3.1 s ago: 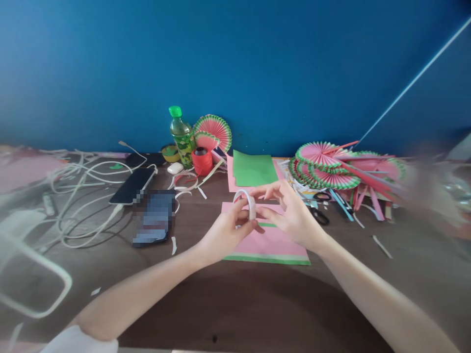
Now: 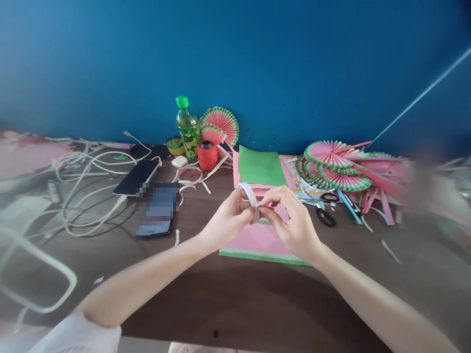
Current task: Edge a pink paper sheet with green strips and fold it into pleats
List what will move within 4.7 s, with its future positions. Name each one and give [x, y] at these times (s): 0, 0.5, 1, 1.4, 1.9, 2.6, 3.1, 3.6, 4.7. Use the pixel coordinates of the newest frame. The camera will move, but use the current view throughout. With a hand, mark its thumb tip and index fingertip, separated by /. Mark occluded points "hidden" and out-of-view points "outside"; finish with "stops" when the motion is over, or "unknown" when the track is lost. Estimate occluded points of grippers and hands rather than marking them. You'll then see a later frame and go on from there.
white tape roll: [248, 202] [252, 201] [257, 205] [250, 201] [248, 200] [249, 200] [245, 200] [250, 198] [259, 214]
left hand: [259, 210]/[256, 204] [260, 214]/[258, 210] [263, 209]/[261, 207] [261, 206]/[257, 201] [258, 205]/[255, 198] [258, 207]/[254, 197] [258, 209]/[257, 193] [257, 205]/[260, 190] [261, 218]/[273, 217]
right hand: [264, 207]/[265, 210] [262, 209]/[264, 214] [265, 211]/[265, 218] [263, 211]/[261, 213] [263, 214]/[260, 219] [265, 214]/[261, 221] [266, 212]/[264, 216] [266, 214]/[263, 217] [273, 205]/[282, 205]

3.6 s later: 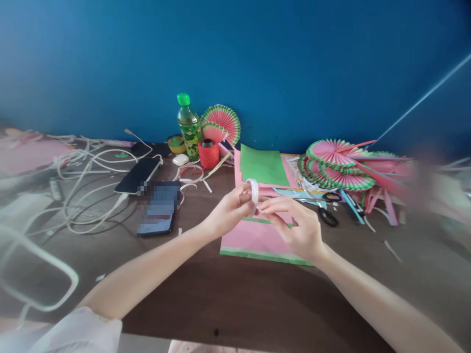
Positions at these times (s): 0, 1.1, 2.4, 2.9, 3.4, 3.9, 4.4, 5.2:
white tape roll: [252, 197] [261, 214] [214, 198] [207, 192] stops
short piece of white tape: hidden [269, 212] [254, 215] [245, 218] [240, 215] [238, 209] [249, 201] [251, 201]
left hand: [259, 204]/[262, 189] [263, 217]/[275, 216] [226, 196]/[224, 197] [243, 212]/[241, 219] [235, 215]/[233, 218] [235, 205]/[232, 210] [232, 213]/[232, 212] [233, 216]/[230, 214]
right hand: [268, 213]/[265, 216] [275, 205]/[284, 205] [257, 228]/[257, 205] [251, 231]/[247, 206] [247, 219]/[242, 204] [245, 214]/[247, 215] [264, 219]/[262, 204] [261, 223]/[260, 204]

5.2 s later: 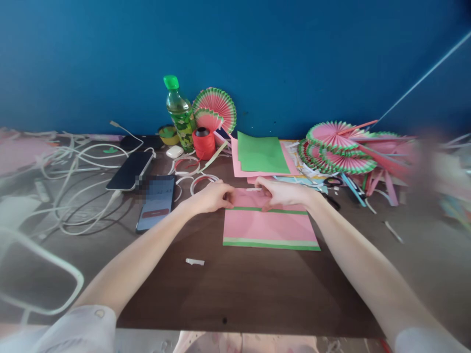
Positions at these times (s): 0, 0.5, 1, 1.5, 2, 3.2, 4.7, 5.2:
narrow green paper strip: [266, 210] [266, 210] [266, 210] [266, 210] [266, 210] [239, 208] stops
short piece of white tape: [251, 190] [251, 190] [251, 190] [247, 191] [238, 203] [234, 209] stops
left hand: [233, 207]/[230, 205] [232, 207]/[230, 205] [232, 205]/[230, 205] [235, 190]/[233, 194] [235, 200]/[234, 204] [231, 205]/[226, 210] stops
right hand: [263, 212]/[261, 193] [263, 211]/[261, 193] [262, 211]/[259, 194] [255, 191]/[258, 196] [244, 202]/[248, 207] [241, 206]/[243, 210] [245, 207]/[249, 212] [246, 208]/[242, 211]

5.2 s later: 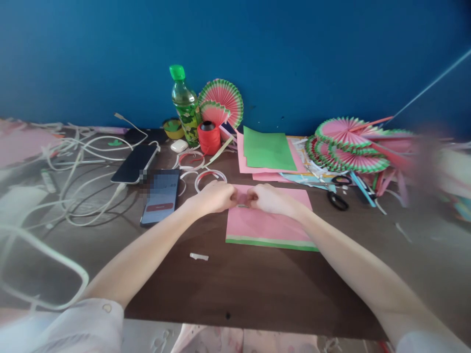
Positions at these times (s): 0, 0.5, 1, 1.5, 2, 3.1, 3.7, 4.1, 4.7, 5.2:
white tape roll: [210, 180] [210, 180] [210, 180] [210, 180] [212, 180] [255, 183] [254, 181] [253, 181] [253, 179] [227, 170]
narrow green paper strip: [245, 206] [247, 205] [248, 206] [244, 205] [245, 206] [272, 207] stops
left hand: [234, 200]/[230, 206] [234, 201]/[231, 205] [233, 200]/[228, 203] [236, 203]/[230, 199] [223, 196]/[216, 192] [255, 200]/[267, 178] [255, 200]/[265, 181] [256, 193]/[264, 184] [250, 180]/[250, 192] [230, 173]/[230, 181]
right hand: [251, 204]/[248, 207] [256, 205]/[262, 207] [254, 204]/[261, 208] [244, 204]/[253, 206] [246, 205]/[257, 208] [264, 181]/[255, 175] [263, 182]/[262, 177] [262, 179]/[255, 182] [262, 175]/[257, 183] [250, 182]/[249, 186]

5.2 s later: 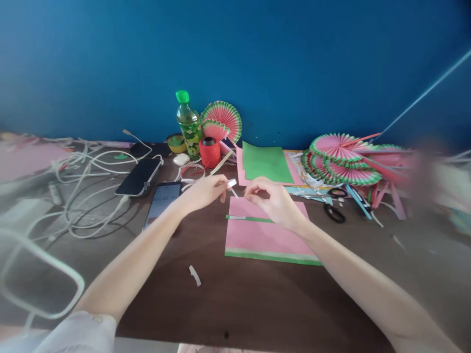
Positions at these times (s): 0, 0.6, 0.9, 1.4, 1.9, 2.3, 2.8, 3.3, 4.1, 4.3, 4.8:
white tape roll: [227, 184] [211, 189] stops
narrow green paper strip: [265, 221] [265, 221] [286, 223] [288, 223] [296, 213] [296, 203] [291, 199] [291, 200] [288, 195] [288, 195] [259, 196]
short piece of white tape: [246, 194] [225, 207] [228, 210] [232, 211] [237, 212] [242, 206] [242, 205] [243, 203] [245, 200] stops
left hand: [230, 187]/[229, 194] [218, 199]/[220, 197] [220, 217]/[222, 220] [227, 220]/[225, 220] [235, 217]/[234, 214] [242, 208]/[238, 199] [244, 209]/[242, 202] [244, 205]/[243, 200] [242, 200]/[243, 196] stops
right hand: [249, 196]/[247, 200] [236, 215]/[228, 209] [236, 216]/[232, 212] [239, 210]/[235, 203] [239, 208]/[240, 209] [245, 204]/[245, 205] [246, 206]/[244, 206] [247, 204]/[245, 205] [252, 202]/[251, 205] stops

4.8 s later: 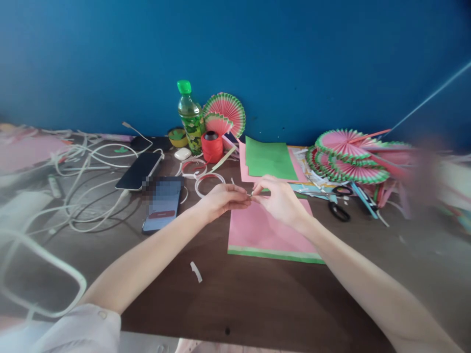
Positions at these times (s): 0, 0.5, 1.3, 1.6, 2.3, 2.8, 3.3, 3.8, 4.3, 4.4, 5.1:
white tape roll: [210, 184] [210, 184] [210, 184] [210, 184] [213, 184] [235, 188] [257, 192] [254, 187] [247, 181] [248, 181] [240, 180]
narrow green paper strip: [263, 192] [271, 195] [255, 208] [256, 213] [273, 221] stops
short piece of white tape: [250, 196] [254, 200] [252, 208] [251, 212] [249, 217] stops
left hand: [248, 198]/[245, 193] [248, 204]/[246, 195] [251, 206]/[248, 211] [247, 209]/[243, 215] [225, 198]/[220, 193] [234, 198]/[234, 194] [252, 212]/[262, 194] [255, 204]/[260, 178] [254, 192]/[253, 178] [254, 193]/[256, 180] [255, 189]/[249, 183]
right hand: [253, 196]/[257, 199] [257, 200]/[250, 193] [257, 207]/[254, 210] [261, 214]/[262, 219] [266, 218]/[268, 222] [260, 194]/[256, 196] [264, 188]/[259, 179] [266, 182]/[260, 180] [253, 191]/[253, 186] stops

